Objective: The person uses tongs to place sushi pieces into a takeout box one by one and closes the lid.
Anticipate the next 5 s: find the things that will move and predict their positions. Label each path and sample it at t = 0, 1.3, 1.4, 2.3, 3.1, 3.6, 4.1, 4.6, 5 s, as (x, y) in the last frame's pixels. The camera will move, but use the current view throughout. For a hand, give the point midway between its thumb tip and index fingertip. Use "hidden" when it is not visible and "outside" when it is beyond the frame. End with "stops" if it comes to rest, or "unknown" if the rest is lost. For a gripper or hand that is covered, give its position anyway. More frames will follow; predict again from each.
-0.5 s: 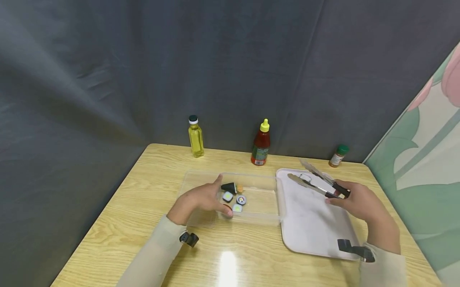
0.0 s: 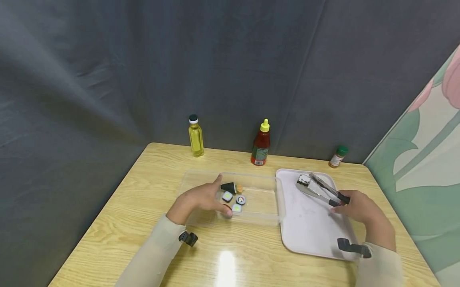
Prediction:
metal tongs with black handles: (328, 193) (327, 189) (326, 188) (302, 189) (279, 200) (274, 203) (280, 198) (306, 182) (330, 180)
white-topped square sushi piece: (304, 181) (299, 175) (297, 174) (271, 180) (250, 202) (248, 209) stops
right hand: (339, 202) (341, 199) (340, 198) (316, 197) (294, 203) (289, 208) (292, 202) (319, 193) (341, 193)

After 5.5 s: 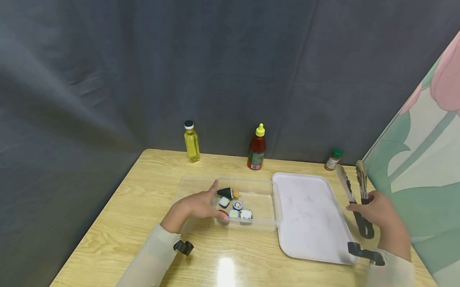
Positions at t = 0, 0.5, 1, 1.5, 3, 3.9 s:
metal tongs with black handles: (357, 199) (360, 209) (360, 211) (366, 208) stops
clear plastic takeout lid: (193, 203) (193, 203) (193, 203) (193, 203) (217, 185) (246, 199)
left hand: (228, 197) (229, 197) (227, 195) (190, 170) (236, 193) (263, 219)
right hand: (363, 203) (366, 214) (367, 213) (326, 174) (282, 190) (271, 196)

